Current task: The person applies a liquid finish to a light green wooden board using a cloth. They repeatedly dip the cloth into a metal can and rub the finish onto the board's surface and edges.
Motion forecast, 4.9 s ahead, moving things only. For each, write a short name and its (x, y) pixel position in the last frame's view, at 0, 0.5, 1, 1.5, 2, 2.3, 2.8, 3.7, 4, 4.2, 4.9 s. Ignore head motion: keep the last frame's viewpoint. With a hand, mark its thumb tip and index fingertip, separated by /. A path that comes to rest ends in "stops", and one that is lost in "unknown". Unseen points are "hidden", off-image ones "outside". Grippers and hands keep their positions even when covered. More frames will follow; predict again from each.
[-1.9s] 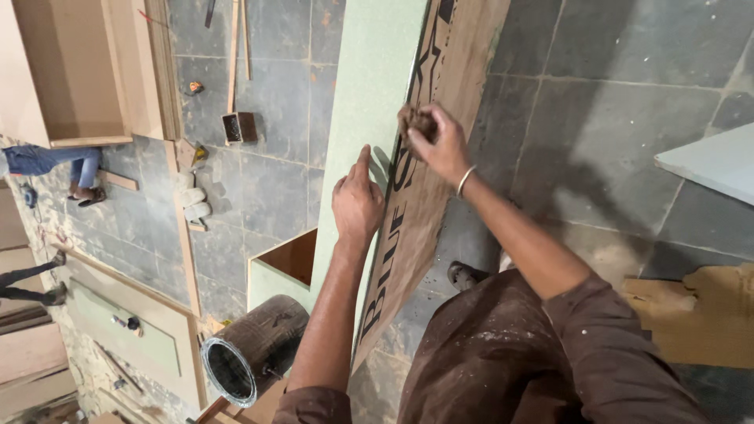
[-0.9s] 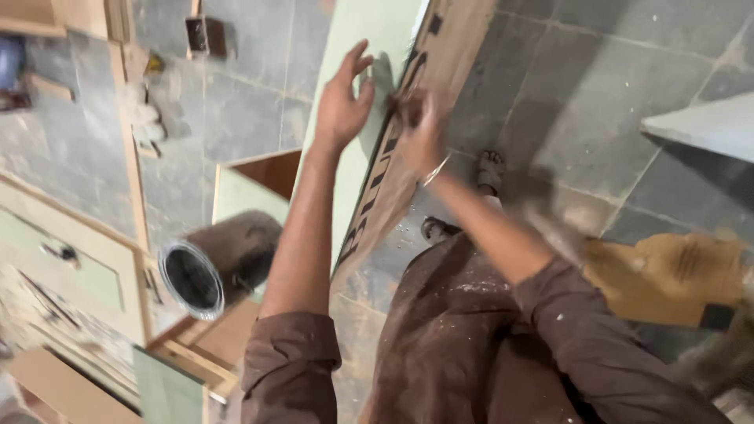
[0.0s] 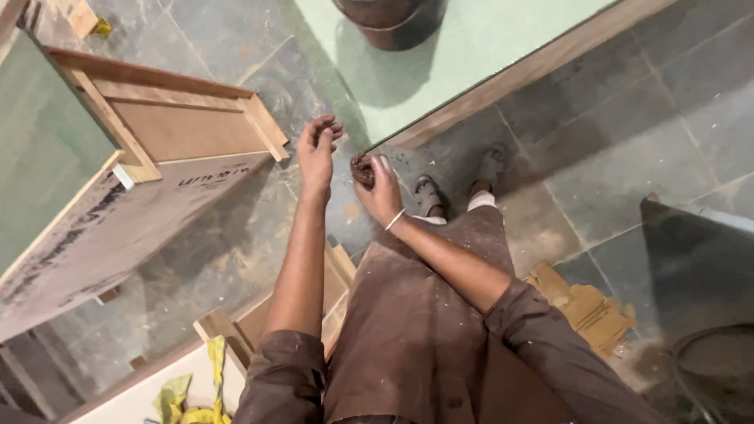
brown wadded cloth: (363, 171) (350, 157) (521, 41) outside outside outside outside outside outside outside outside
open metal can: (391, 16) (391, 16) (391, 16) outside outside outside outside outside outside outside outside
left hand: (328, 131)/(332, 120) (316, 171)/(319, 160) (339, 101)/(333, 87) outside outside outside outside outside outside outside outside
right hand: (356, 177)/(364, 165) (363, 174)/(346, 164) (543, 67)/(518, 40) (604, 2)/outside outside outside outside outside outside outside outside

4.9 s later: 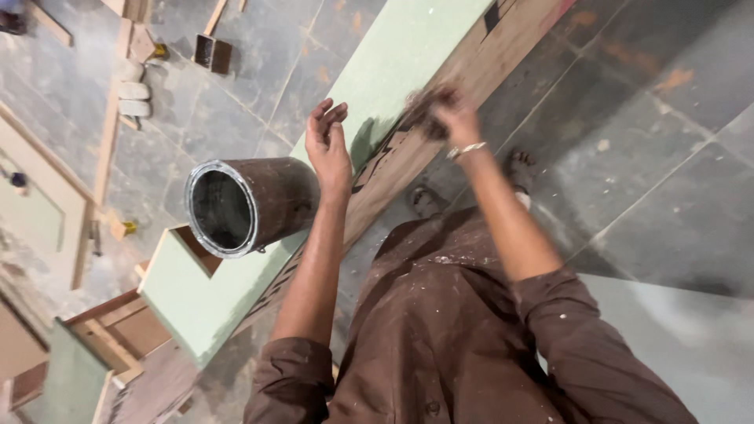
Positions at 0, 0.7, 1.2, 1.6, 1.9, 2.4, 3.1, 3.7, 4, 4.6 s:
brown wadded cloth: (431, 112) (429, 115) (406, 134) (434, 99) (461, 64) outside outside outside outside outside
left hand: (335, 124)/(330, 104) (348, 122)/(351, 106) (400, 72)/(406, 57) (431, 44)/(437, 30) (460, 7)/outside outside outside outside outside outside
right hand: (434, 109)/(440, 91) (431, 108)/(438, 95) (406, 129)/(412, 119) unknown

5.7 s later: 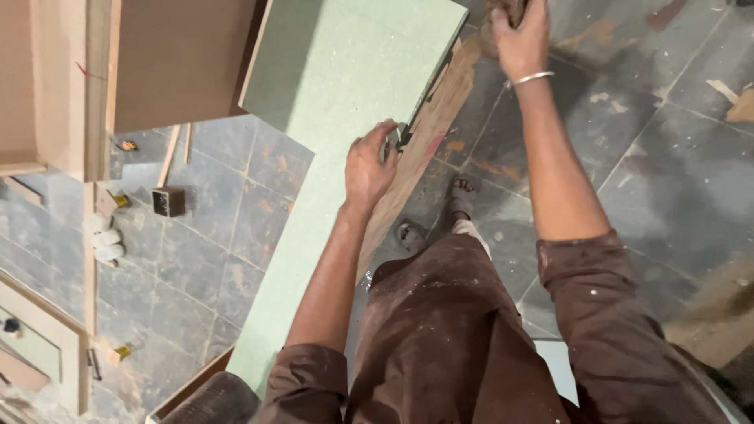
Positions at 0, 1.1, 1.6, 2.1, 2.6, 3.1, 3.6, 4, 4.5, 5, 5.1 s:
brown wadded cloth: (503, 19) (360, 213) (277, 372) (299, 338) (263, 399) (338, 247) outside (437, 127) (312, 340) outside outside
left hand: (392, 144)/(394, 124) (316, 293)/(317, 280) (300, 405)/(299, 397) outside outside (332, 335)/(336, 322) (383, 260)/(387, 249) (379, 275)/(382, 265) (320, 393)/(319, 382) outside outside/(254, 423)
right hand: (489, 12)/outside (379, 232)/(361, 226) (298, 384)/(279, 386) (316, 346)/(300, 348) (282, 405)/(263, 408) (360, 258)/(329, 249) (500, 13)/outside (432, 143)/(444, 110) (310, 345)/(309, 334) outside/(231, 423) outside

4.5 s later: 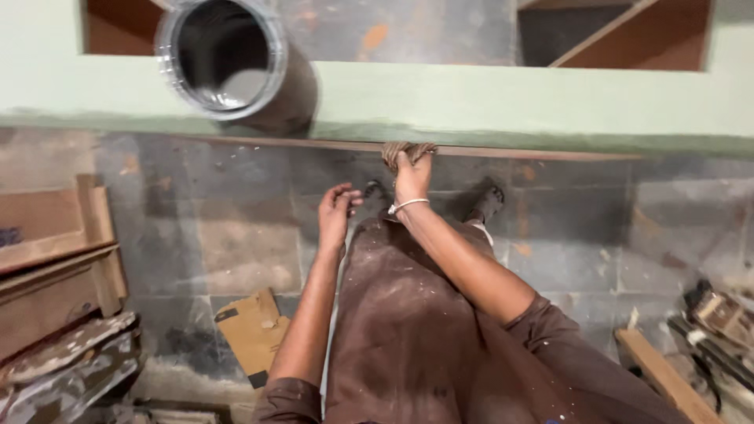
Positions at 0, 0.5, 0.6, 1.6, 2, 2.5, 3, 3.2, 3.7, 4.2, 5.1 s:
brown wadded cloth: (406, 154) (334, 145) (289, 85) (249, 61) (313, 56) (419, 80) outside outside outside outside outside
left hand: (345, 196)/(349, 187) (248, 151)/(251, 143) (274, 147)/(286, 143) (306, 145)/(318, 135) (319, 156)/(327, 148) (399, 163)/(408, 154) (694, 131)/(699, 130) outside outside outside outside
right hand: (402, 156)/(409, 147) (343, 153)/(341, 121) (296, 97)/(290, 55) (261, 35)/(228, 41) (333, 53)/(311, 34) (427, 68)/(416, 47) outside outside outside outside outside

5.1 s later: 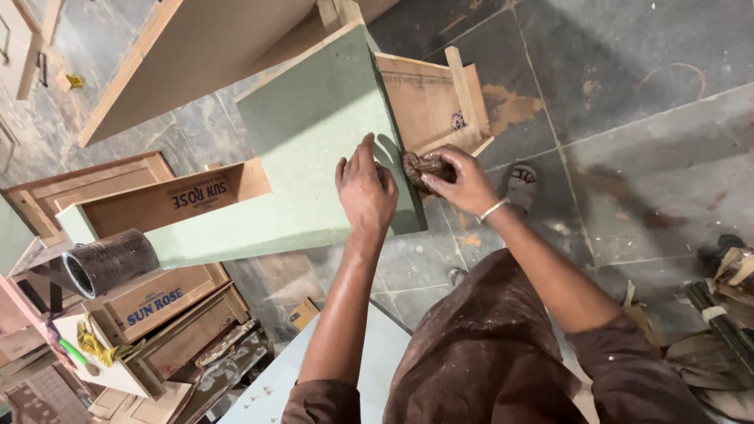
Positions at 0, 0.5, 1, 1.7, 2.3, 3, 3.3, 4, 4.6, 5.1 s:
brown wadded cloth: (426, 172) (393, 47) (402, 105) (415, 185) (415, 195) (257, 246) (334, 231) (252, 107) (239, 109) (278, 88)
left hand: (376, 168)/(368, 132) (382, 163)/(372, 127) (376, 165)/(364, 130) (365, 180)/(343, 130) (317, 225)/(298, 202) (226, 220)/(219, 205) (231, 211)/(226, 197) (253, 188)/(250, 175) (260, 176)/(255, 159) (255, 181)/(245, 162)
right hand: (421, 167)/(426, 147) (390, 48)/(398, 29) unknown

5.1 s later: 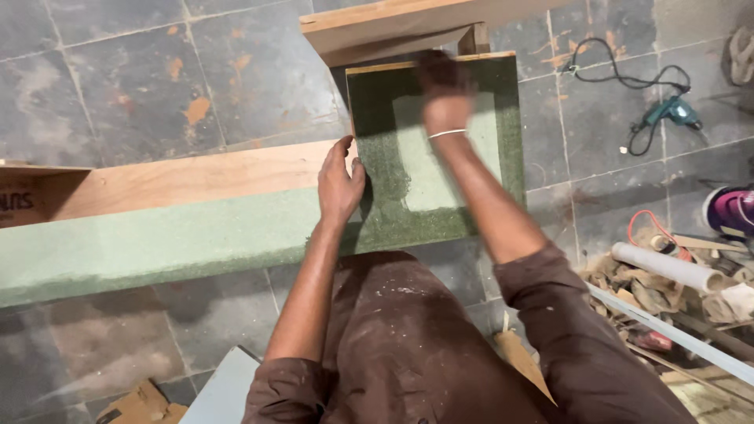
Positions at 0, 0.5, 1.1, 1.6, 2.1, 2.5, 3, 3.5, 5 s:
brown wadded cloth: (437, 71) (530, 59) (488, 100) (487, 123) (511, 220) (467, 68) (444, 198) (426, 209) (395, 239)
left hand: (356, 159)/(348, 135) (358, 176)/(352, 156) (378, 172)/(373, 152) (393, 169)/(386, 144) (373, 174)/(366, 154) (373, 175)/(361, 149) (372, 180)/(358, 148) (363, 181)/(354, 149) (357, 156)/(346, 140)
right hand: (428, 75)/(420, 59) (523, 72)/(517, 55) (489, 114)/(478, 100) (507, 143)/(479, 123) (530, 231)/(497, 214) (479, 97)/(454, 78) (466, 208)/(431, 196) (444, 214)/(410, 206) (411, 266)/(387, 244)

